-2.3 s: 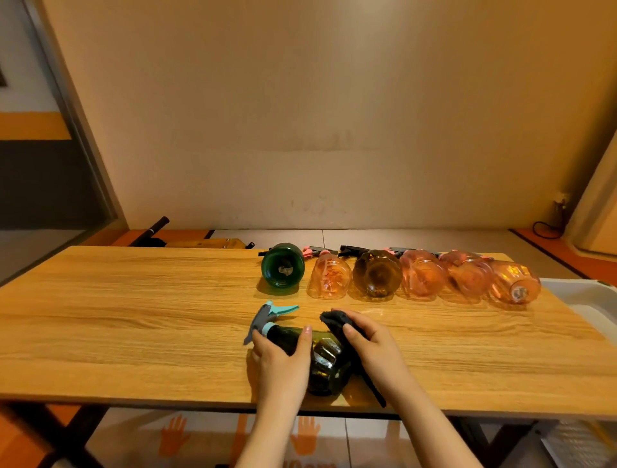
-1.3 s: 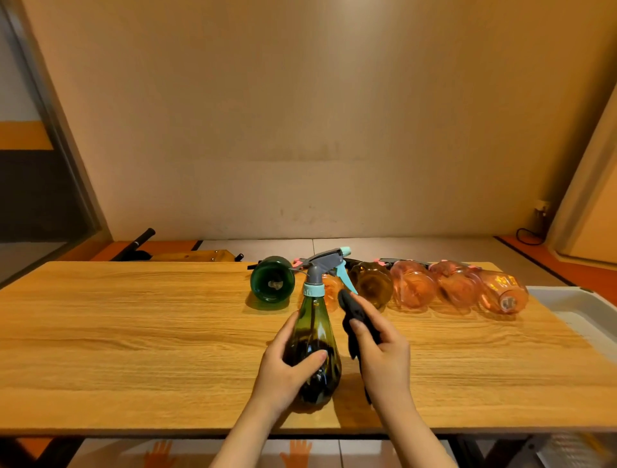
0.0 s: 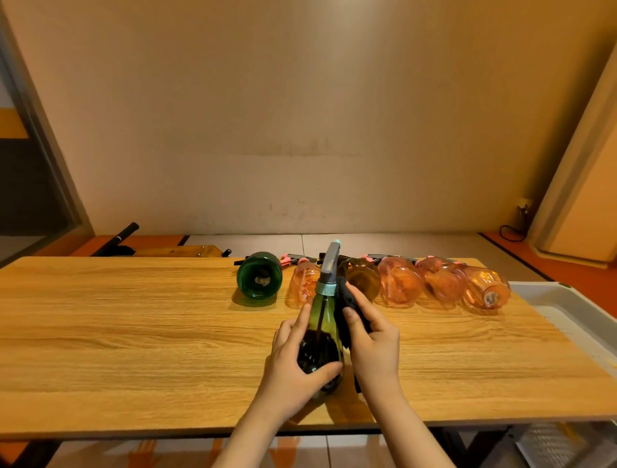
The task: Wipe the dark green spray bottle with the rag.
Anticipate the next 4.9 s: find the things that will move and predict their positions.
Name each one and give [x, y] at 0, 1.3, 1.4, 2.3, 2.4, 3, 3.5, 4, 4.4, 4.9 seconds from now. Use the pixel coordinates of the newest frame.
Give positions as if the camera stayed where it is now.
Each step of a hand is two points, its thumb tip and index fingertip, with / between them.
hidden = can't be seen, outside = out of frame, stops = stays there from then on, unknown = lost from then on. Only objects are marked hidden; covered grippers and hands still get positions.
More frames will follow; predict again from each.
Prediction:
olive green spray bottle with gray and teal trigger: [321, 336] [332, 338] [332, 338] [332, 339] [334, 339] [338, 340] [335, 340] [329, 337] stops
dark gray rag: [349, 315] [360, 317] [359, 316] [357, 305] [361, 304] [366, 296] [352, 272] [366, 262] [356, 268] [359, 266]
left hand: [339, 356]/[307, 299] [335, 329]/[323, 288] [336, 328]/[322, 286] [341, 332]/[326, 288] [341, 332]/[325, 288] [352, 337]/[335, 292] [353, 344]/[328, 291] [345, 341]/[326, 291] stops
right hand: [343, 311]/[345, 283] [358, 308]/[359, 284] [358, 309]/[360, 283] [357, 313]/[359, 279] [351, 318]/[346, 282] [370, 315]/[353, 287] [364, 288]/[348, 260] [385, 275]/[367, 247] [369, 293]/[339, 267] [364, 289]/[335, 269]

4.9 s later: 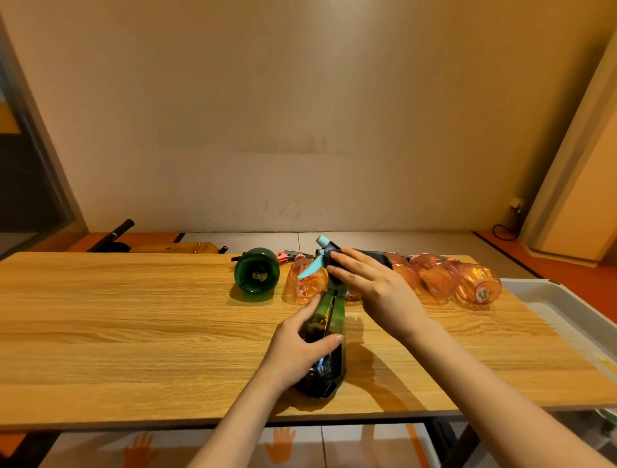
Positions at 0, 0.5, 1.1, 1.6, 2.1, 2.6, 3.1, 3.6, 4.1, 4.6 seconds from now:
olive green spray bottle with gray and teal trigger: [325, 332] [326, 334] [322, 336] [318, 334] [308, 326] [302, 322] [300, 320] [306, 322] [310, 331] [312, 331]
dark gray rag: [355, 261] [339, 256] [349, 263] [350, 273] [360, 299] [354, 309] [355, 317] [361, 313] [331, 253] [342, 253]
left hand: [340, 334]/[321, 288] [339, 339]/[317, 289] [337, 341]/[316, 291] [330, 343]/[314, 291] [325, 338]/[304, 290] [326, 333]/[290, 294] [317, 331]/[296, 298] [325, 334]/[301, 296] [321, 331]/[316, 311] [325, 337]/[321, 316]
right hand: [360, 284]/[332, 264] [350, 278]/[332, 251] [359, 282]/[335, 261] [369, 291]/[345, 262] [374, 306]/[356, 278] [368, 316]/[351, 284] [361, 314]/[350, 284] [369, 309]/[363, 278] [322, 275]/[298, 254] [354, 271]/[330, 255]

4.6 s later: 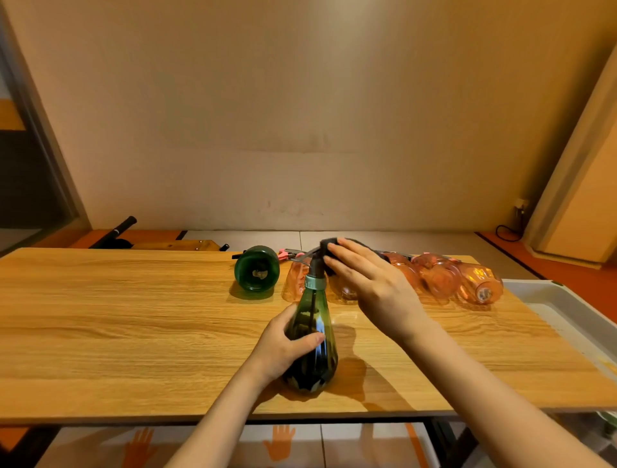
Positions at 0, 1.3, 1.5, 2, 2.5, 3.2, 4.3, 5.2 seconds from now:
olive green spray bottle with gray and teal trigger: [311, 330] [302, 331] [306, 329] [311, 321] [308, 318] [321, 317] [302, 312] [295, 311]
dark gray rag: [342, 252] [342, 264] [352, 275] [351, 275] [349, 273] [369, 246] [342, 275] [337, 255]
left hand: [324, 336]/[321, 315] [315, 339]/[310, 318] [319, 333]/[315, 313] [329, 323]/[321, 305] [327, 320]/[319, 305] [337, 327]/[329, 297] [310, 316]/[304, 286] [308, 302]/[293, 275]
right hand: [354, 270]/[330, 254] [361, 279]/[341, 255] [372, 296]/[347, 266] [357, 275]/[341, 256] [362, 278]/[345, 257] [377, 252]/[365, 229] [353, 281]/[343, 253] [352, 266]/[340, 239]

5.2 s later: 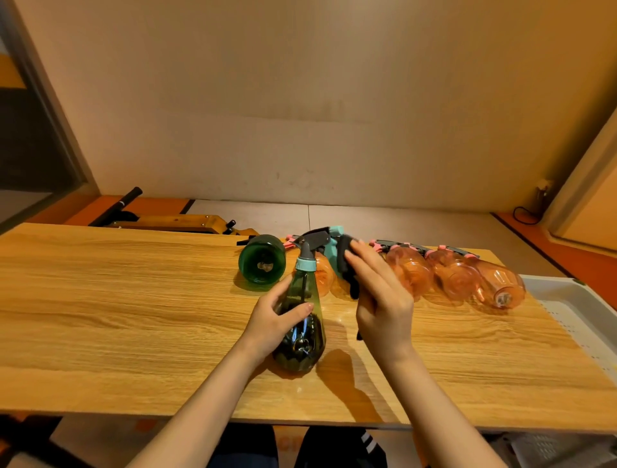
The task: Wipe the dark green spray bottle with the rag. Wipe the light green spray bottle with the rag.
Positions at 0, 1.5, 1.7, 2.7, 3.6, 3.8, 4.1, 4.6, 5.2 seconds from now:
olive green spray bottle with gray and teal trigger: [301, 313] [247, 299] [244, 296] [202, 245] [202, 236] stops
round green spray bottle with black trigger: [262, 259] [262, 259] [262, 259] [262, 259] [266, 257] [264, 258] [254, 263] [270, 294] [275, 299]
dark gray rag: [349, 263] [320, 335] [319, 333] [307, 330] [309, 329] [310, 330] [316, 329] [327, 309] [301, 305]
left hand: [314, 306]/[300, 273] [266, 313]/[224, 274] [257, 314]/[221, 272] [218, 278]/[177, 240] [268, 233]/[236, 248] [263, 239]/[241, 256] [247, 269]/[241, 268] [274, 327]/[257, 286] [286, 322]/[261, 284]
right hand: [365, 276]/[353, 246] [298, 340]/[292, 314] [298, 335]/[287, 312] [289, 341]/[280, 321] [287, 339]/[280, 318] [282, 339]/[280, 312] [292, 333]/[287, 311] [321, 307]/[324, 286] [293, 310]/[295, 283]

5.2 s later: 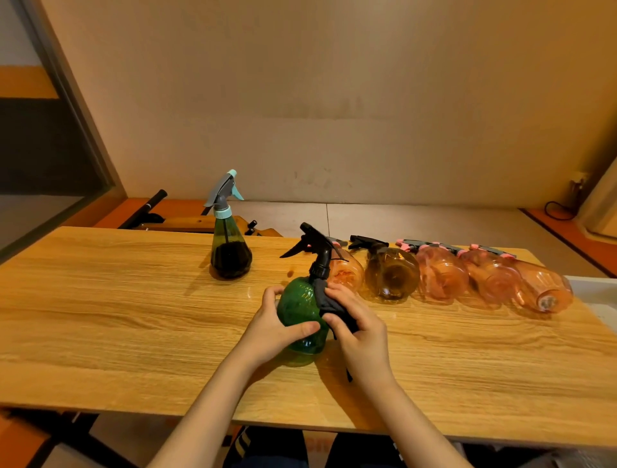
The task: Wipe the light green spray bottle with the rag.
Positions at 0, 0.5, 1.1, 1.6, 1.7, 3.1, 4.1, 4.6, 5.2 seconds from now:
round green spray bottle with black trigger: [306, 302] [298, 308] [287, 302] [294, 308] [297, 309] [281, 306] [287, 305] [291, 311] [296, 312]
dark gray rag: [334, 309] [323, 303] [310, 343] [328, 336] [332, 334] [310, 335] [318, 336] [314, 297] [331, 328]
left hand: [318, 326]/[289, 286] [306, 326]/[292, 289] [292, 309]/[285, 294] [301, 324]/[293, 296] [300, 326]/[291, 294] [281, 317]/[274, 286] [297, 326]/[273, 279] [300, 335]/[284, 287] [310, 340]/[287, 285]
right hand: [325, 313]/[327, 286] [321, 309]/[313, 285] [316, 353]/[306, 330] [324, 343]/[327, 310] [325, 340]/[331, 307] [312, 350]/[305, 320] [317, 343]/[315, 313] [308, 301]/[303, 276] [325, 336]/[332, 300]

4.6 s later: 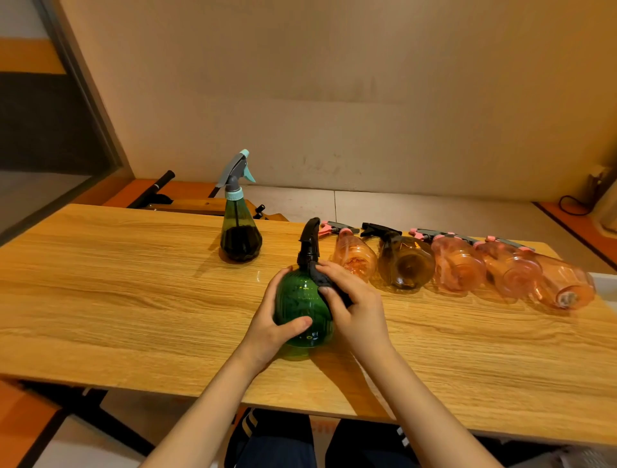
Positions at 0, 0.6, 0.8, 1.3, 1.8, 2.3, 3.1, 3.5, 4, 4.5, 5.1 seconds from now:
round green spray bottle with black trigger: [305, 297] [310, 298] [300, 291] [295, 288] [304, 297] [310, 300] [294, 289] [295, 290] [307, 297] [308, 300] [288, 286]
dark gray rag: [329, 284] [344, 316] [331, 320] [332, 324] [339, 300] [345, 297] [322, 316] [328, 320] [341, 307] [343, 299] [326, 321]
left hand: [313, 321]/[296, 272] [324, 327]/[300, 271] [309, 310]/[290, 270] [303, 303]/[287, 272] [312, 320]/[295, 271] [320, 327]/[303, 274] [290, 295]/[291, 277] [292, 300]/[291, 278] [318, 321]/[298, 275] [316, 324]/[304, 279] [294, 304]/[289, 277]
right hand: [322, 287]/[317, 261] [337, 324]/[346, 288] [329, 329]/[330, 297] [331, 329]/[329, 296] [333, 305]/[336, 271] [341, 293]/[333, 268] [324, 329]/[318, 295] [329, 326]/[322, 294] [335, 311]/[339, 277] [340, 300]/[336, 272] [323, 327]/[324, 291]

